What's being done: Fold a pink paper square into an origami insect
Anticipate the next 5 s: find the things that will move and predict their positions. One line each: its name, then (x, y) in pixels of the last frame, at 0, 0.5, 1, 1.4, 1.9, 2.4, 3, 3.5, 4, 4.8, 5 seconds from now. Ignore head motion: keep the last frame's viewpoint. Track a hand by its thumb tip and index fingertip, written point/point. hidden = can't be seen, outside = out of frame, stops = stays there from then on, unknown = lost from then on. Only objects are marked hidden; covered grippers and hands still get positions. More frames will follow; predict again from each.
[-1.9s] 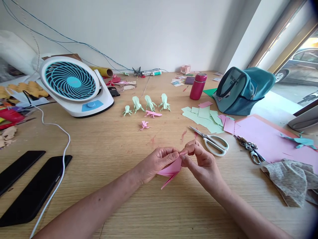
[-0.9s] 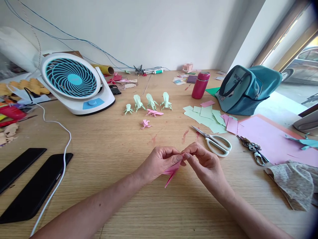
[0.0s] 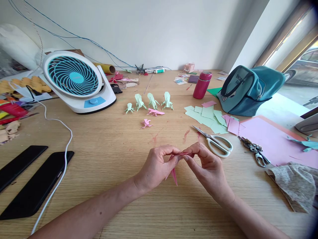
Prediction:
partly folded pink origami paper: (175, 167) (174, 170) (178, 164) (182, 162) (180, 152) (181, 154) (180, 155) (180, 154) (181, 153) (180, 159) (181, 159)
left hand: (184, 155)/(187, 157) (186, 156)/(187, 160) (183, 158)/(189, 155) (186, 163)/(189, 158) (181, 155)/(181, 133) (183, 154)/(183, 136) (184, 155)/(190, 146) (184, 152)/(189, 145) (183, 154)/(183, 162) (183, 152)/(184, 167) (184, 154)/(185, 157)
right hand: (184, 155)/(184, 157) (186, 156)/(185, 159) (192, 152)/(191, 156) (188, 158)/(188, 160) (187, 159)/(186, 162) (188, 159)/(186, 162) (186, 163)/(180, 164) (184, 165)/(178, 167) (183, 166)/(175, 168) (184, 154)/(185, 151) (184, 154)/(185, 156)

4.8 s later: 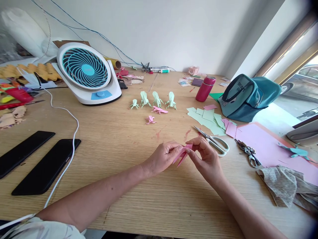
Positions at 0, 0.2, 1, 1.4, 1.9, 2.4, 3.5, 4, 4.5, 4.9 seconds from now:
left hand: (187, 146)/(186, 160) (187, 148)/(187, 152) (182, 151)/(185, 148) (186, 150)/(184, 151) (184, 150)/(185, 150) (184, 150)/(185, 152) (186, 151)/(186, 154) (185, 151)/(185, 153) (186, 151)/(186, 152) (183, 150)/(181, 155)
right hand: (187, 149)/(187, 146) (186, 149)/(187, 151) (187, 148)/(186, 148) (189, 150)/(186, 153) (189, 150)/(186, 152) (188, 152)/(187, 154) stops

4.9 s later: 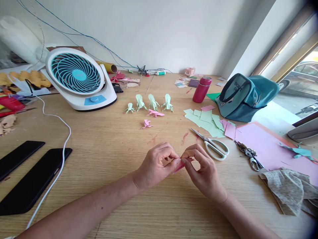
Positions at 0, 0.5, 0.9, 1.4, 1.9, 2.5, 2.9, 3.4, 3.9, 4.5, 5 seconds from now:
partly folded pink origami paper: (181, 165) (177, 164) (178, 163) (179, 163) (183, 162) (183, 146) (187, 148) (185, 152) (176, 166) (173, 159) (172, 156)
left hand: (179, 158)/(178, 163) (182, 159)/(179, 161) (180, 157)/(178, 162) (179, 156)/(179, 160) (180, 156)/(181, 158) (178, 149)/(178, 151) (183, 156)/(184, 160) (183, 156)/(181, 154) (182, 155)/(177, 161) (176, 148)/(171, 154) (174, 144)/(167, 152)
right hand: (184, 158)/(183, 163) (184, 158)/(184, 161) (185, 158)/(185, 161) (186, 157)/(185, 161) (186, 154)/(187, 158) (190, 149)/(185, 147) (184, 152)/(184, 157) (180, 155)/(181, 166) (174, 162)/(179, 177) (172, 168)/(177, 178) (171, 168)/(178, 178)

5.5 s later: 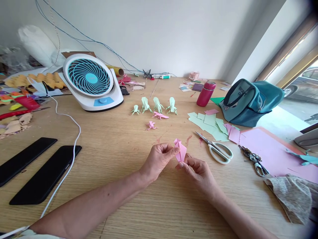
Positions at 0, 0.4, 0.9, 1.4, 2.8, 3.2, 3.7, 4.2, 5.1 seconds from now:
partly folded pink origami paper: (180, 152) (180, 152) (177, 157) (179, 158) (175, 161) (176, 164) (178, 172) (181, 166) (180, 152)
left hand: (182, 148)/(172, 158) (183, 149)/(172, 157) (182, 149)/(173, 157) (183, 152)/(173, 159) (178, 148)/(168, 158) (179, 151)/(170, 160) (185, 157)/(174, 165) (182, 155)/(174, 165) (177, 145)/(170, 156)
right hand: (178, 163)/(180, 173) (176, 165)/(185, 176) (175, 169)/(184, 178) (175, 167)/(184, 178) (175, 172)/(186, 182) (178, 167)/(182, 179) (179, 165)/(185, 178) (174, 167)/(185, 182) (181, 163)/(186, 179)

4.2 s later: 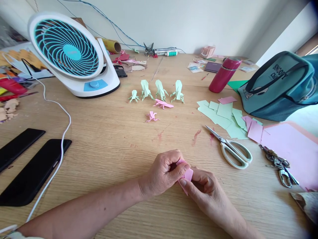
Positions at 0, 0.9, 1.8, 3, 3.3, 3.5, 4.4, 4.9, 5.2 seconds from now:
partly folded pink origami paper: (186, 175) (186, 156) (187, 155) (190, 161) (189, 160) (189, 159) (189, 160) (191, 163) (194, 162)
left hand: (189, 162)/(178, 172) (183, 148)/(173, 159) (196, 166)/(186, 170) (196, 169)/(188, 168) (196, 168)/(185, 168) (194, 166)/(184, 167) (188, 162)/(182, 167) (185, 166)/(184, 169) (191, 175)/(192, 168)
right hand: (178, 179)/(190, 196) (187, 172)/(192, 190) (186, 173)/(195, 190) (196, 162)/(195, 171) (195, 162)/(193, 172) (194, 163)/(192, 171) (193, 164)/(189, 165) (188, 171)/(184, 168) (193, 169)/(184, 168)

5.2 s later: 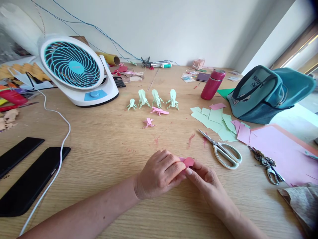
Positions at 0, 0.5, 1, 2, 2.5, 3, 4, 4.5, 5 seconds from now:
partly folded pink origami paper: (187, 163) (181, 173) (183, 168) (182, 170) (183, 167) (184, 167) (182, 168) (183, 168) (185, 171)
left hand: (185, 175)/(186, 169) (181, 163)/(181, 163) (185, 163)/(178, 168) (186, 165)/(180, 168) (183, 161)/(178, 168) (177, 154)/(175, 169) (185, 162)/(179, 165) (187, 165)/(179, 168) (184, 164)/(181, 168)
right hand: (185, 168)/(178, 169) (183, 169)/(178, 170) (183, 169)/(183, 159) (180, 170)/(183, 178) (183, 167)/(185, 175) (184, 164)/(187, 174) (181, 168)/(186, 177) (180, 170)/(182, 176) (183, 168)/(183, 173)

